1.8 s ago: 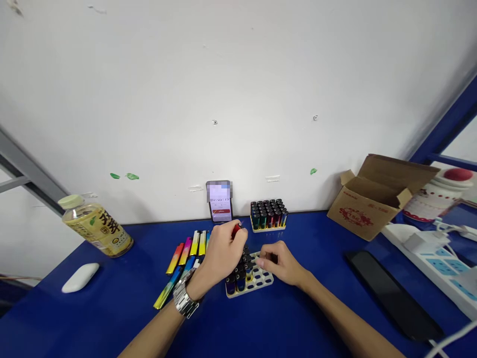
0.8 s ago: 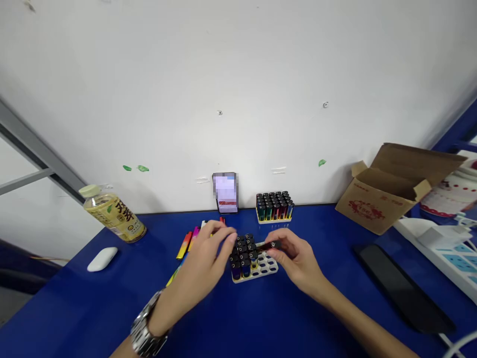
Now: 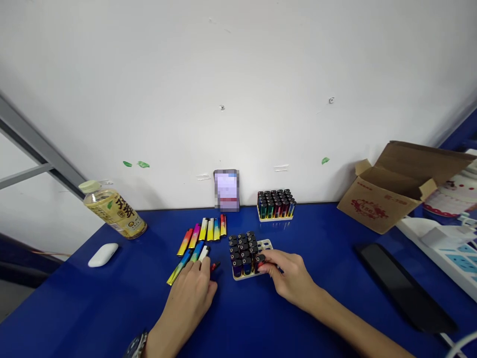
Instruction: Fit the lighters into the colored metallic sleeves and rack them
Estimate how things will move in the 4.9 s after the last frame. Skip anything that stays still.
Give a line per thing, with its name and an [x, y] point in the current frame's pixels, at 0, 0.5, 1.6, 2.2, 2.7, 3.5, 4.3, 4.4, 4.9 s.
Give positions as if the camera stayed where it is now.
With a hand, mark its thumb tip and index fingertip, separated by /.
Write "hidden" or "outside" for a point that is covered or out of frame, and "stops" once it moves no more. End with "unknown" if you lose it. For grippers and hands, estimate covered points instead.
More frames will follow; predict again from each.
silver-gold sleeved lighter: [203, 255] [204, 258] [273, 221] [272, 223] [266, 218] [261, 233] stops
red-gold sleeved lighter: [213, 267] [209, 265] [233, 225] [234, 226] [234, 225] [239, 225] [231, 228] [223, 222] [224, 228]
left hand: [204, 275]/[209, 274] [204, 263]/[202, 272] [243, 224]/[241, 234] [245, 223]/[243, 233] [245, 222]/[242, 232] [235, 219]/[245, 225] [234, 226]/[228, 238] stops
right hand: [264, 261]/[255, 263] [264, 262]/[268, 266] [265, 217]/[276, 230] [265, 220]/[275, 231] [267, 213]/[257, 217] [256, 232]/[259, 236] [262, 228]/[254, 232] stops

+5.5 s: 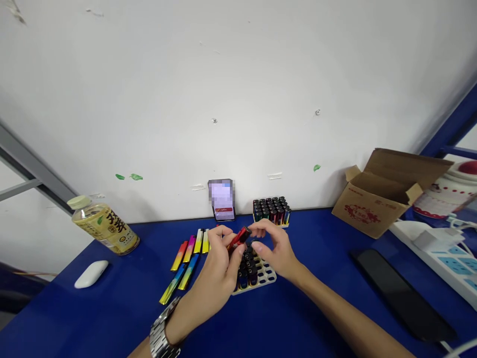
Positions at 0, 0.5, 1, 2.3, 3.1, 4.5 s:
red-gold sleeved lighter: [238, 240] [264, 248] [259, 253] stops
blue-gold sleeved lighter: [189, 272] [189, 272] [201, 268] [267, 219] [273, 227] [262, 256]
blue-gold sleeved lighter: [172, 284] [172, 284] hidden [229, 230] stops
left hand: [242, 245]/[235, 241] [203, 234]/[202, 240] [194, 276]/[192, 274] [247, 226]/[241, 236] [244, 219]/[236, 241] [241, 224]/[234, 241]
right hand: [251, 240]/[248, 234] [266, 243]/[264, 242] [264, 251]/[264, 259] [262, 210]/[255, 217] [271, 215]/[272, 233] [268, 253]/[262, 261]

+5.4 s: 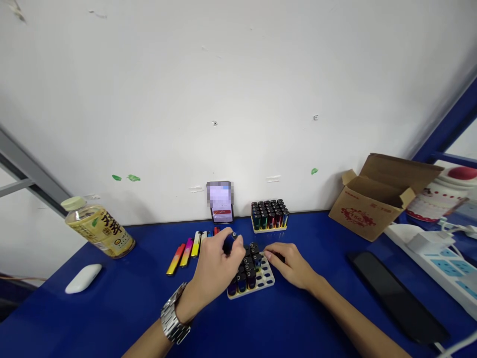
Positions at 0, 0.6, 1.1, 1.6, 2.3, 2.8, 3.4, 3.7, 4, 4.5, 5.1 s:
blue-gold sleeved lighter: [230, 243] [252, 250] [274, 261] [262, 268] [250, 264] hidden hidden hidden hidden hidden hidden
magenta-gold sleeved lighter: [186, 252] [186, 252] [186, 252] [186, 252] [174, 241] [242, 245] [273, 243] [273, 243] [272, 243] [258, 269] [253, 272]
red-gold sleeved lighter: [176, 260] [176, 260] [178, 252] [179, 248] hidden hidden [221, 218] [223, 221] stops
white lighter rack with holes: [250, 275] [250, 275] [250, 275] [250, 275] [239, 274] stops
left hand: [240, 236]/[228, 252] [253, 259]/[249, 244] [206, 246]/[204, 238] [182, 255]/[177, 255] [173, 243]/[175, 246] [230, 253]/[238, 252] [219, 218]/[225, 227] [221, 219]/[226, 231] [222, 219]/[226, 233] [222, 220]/[226, 234] [223, 221]/[229, 237]
right hand: [266, 251]/[262, 259] [266, 260]/[260, 248] [285, 253]/[281, 255] [266, 264]/[260, 270] [253, 294]/[257, 275] [234, 250]/[228, 236] [270, 228]/[273, 251] [271, 231]/[272, 251] [269, 230]/[270, 250] [260, 262]/[258, 271] [254, 268]/[269, 282]

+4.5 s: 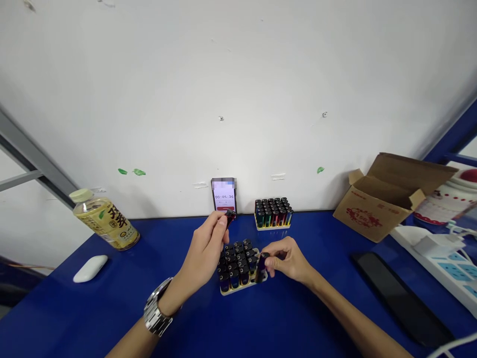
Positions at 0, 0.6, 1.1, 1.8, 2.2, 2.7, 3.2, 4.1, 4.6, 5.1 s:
red-gold sleeved lighter: [229, 218] [230, 218] [220, 226] [220, 238] [221, 239] [250, 253] [270, 318] [279, 313] [257, 239] [256, 245]
silver-gold sleeved lighter: [207, 240] [207, 240] [207, 240] [207, 240] [207, 240] [207, 240] [207, 240] [206, 240] [204, 235] [201, 232]
left hand: [227, 216]/[230, 230] [227, 217]/[233, 233] [232, 220]/[227, 227] [230, 233]/[216, 247] [232, 233]/[220, 245] [251, 267]/[245, 258] [255, 249]/[256, 249] [206, 234]/[198, 234] [202, 238]/[198, 235] [199, 237]/[198, 235]
right hand: [264, 259]/[262, 268] [258, 264]/[272, 278] [261, 249]/[273, 272] [258, 254]/[279, 266] [259, 254]/[278, 267] [256, 258]/[252, 254] [262, 246]/[257, 247] [290, 326]/[284, 315] [255, 242]/[255, 245] [259, 245]/[250, 248]

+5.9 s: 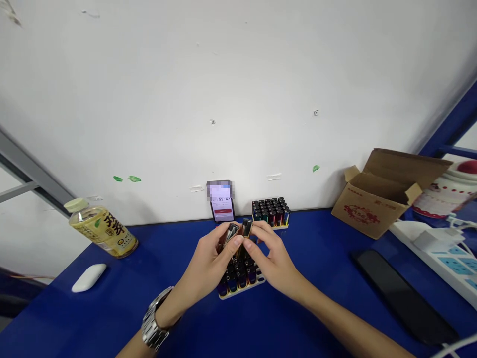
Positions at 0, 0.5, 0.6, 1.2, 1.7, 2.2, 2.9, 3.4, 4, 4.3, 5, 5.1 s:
silver-gold sleeved lighter: [231, 235] [233, 232] [232, 233] [215, 228] [212, 228] [216, 227] [217, 227] [216, 226] [213, 226] [221, 228] [217, 237] [219, 239]
silver-gold sleeved lighter: [246, 230] [231, 286] [231, 286] [229, 288] [274, 228] [275, 237] [270, 239] [261, 242] [261, 248] [260, 249] [256, 250] [255, 250]
left hand: [244, 236]/[246, 234] [238, 235]/[240, 231] [237, 233]/[238, 231] [226, 223]/[225, 228] [224, 222]/[225, 226] [225, 224]/[227, 226] [226, 225]/[228, 228] [227, 224]/[228, 227] [223, 222]/[224, 218] [216, 221]/[232, 226] [227, 229]/[216, 248] [229, 232]/[216, 249]
right hand: [245, 240]/[235, 234] [248, 264]/[233, 264] [248, 263]/[234, 264] [232, 279]/[223, 273] [266, 226]/[271, 235] [265, 235]/[278, 249] [275, 228]/[263, 246] [261, 241]/[267, 248] [258, 249]/[257, 251] [258, 252]/[257, 254] [257, 257]/[262, 258] [257, 257]/[261, 258]

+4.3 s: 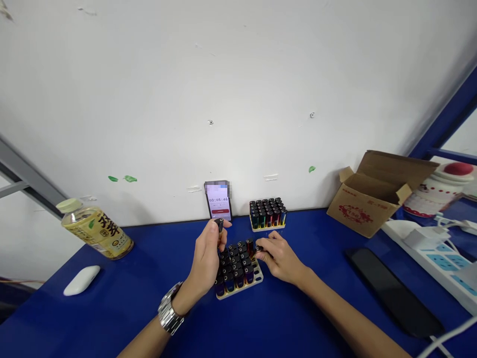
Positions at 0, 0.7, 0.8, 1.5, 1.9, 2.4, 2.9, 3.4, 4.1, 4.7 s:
silver-gold sleeved lighter: [219, 228] [215, 237] [217, 239] [217, 236] [224, 235] [252, 245] [258, 252] [253, 257] hidden hidden
blue-gold sleeved lighter: [210, 235] [210, 235] [210, 235] [210, 235] [210, 235] [210, 235] [210, 235] hidden hidden [235, 233]
red-gold sleeved lighter: hidden hidden hidden hidden hidden [217, 236] [217, 236] [210, 235] [248, 244] [273, 227]
left hand: [213, 221]/[230, 226] [224, 229]/[213, 249] [227, 232]/[214, 249] [224, 231]/[214, 247] [236, 230]/[231, 245] [241, 249]/[251, 224] [212, 227]/[205, 235] [209, 243]/[207, 241] [245, 255]/[252, 239] [239, 236]/[240, 223]
right hand: [256, 251]/[255, 253] [254, 257]/[259, 258] [255, 257]/[259, 258] [255, 258]/[259, 258] [259, 248]/[260, 249] [258, 246]/[252, 248] [262, 253]/[264, 261] [258, 255]/[269, 267] [243, 253]/[238, 230] [270, 225]/[270, 235]

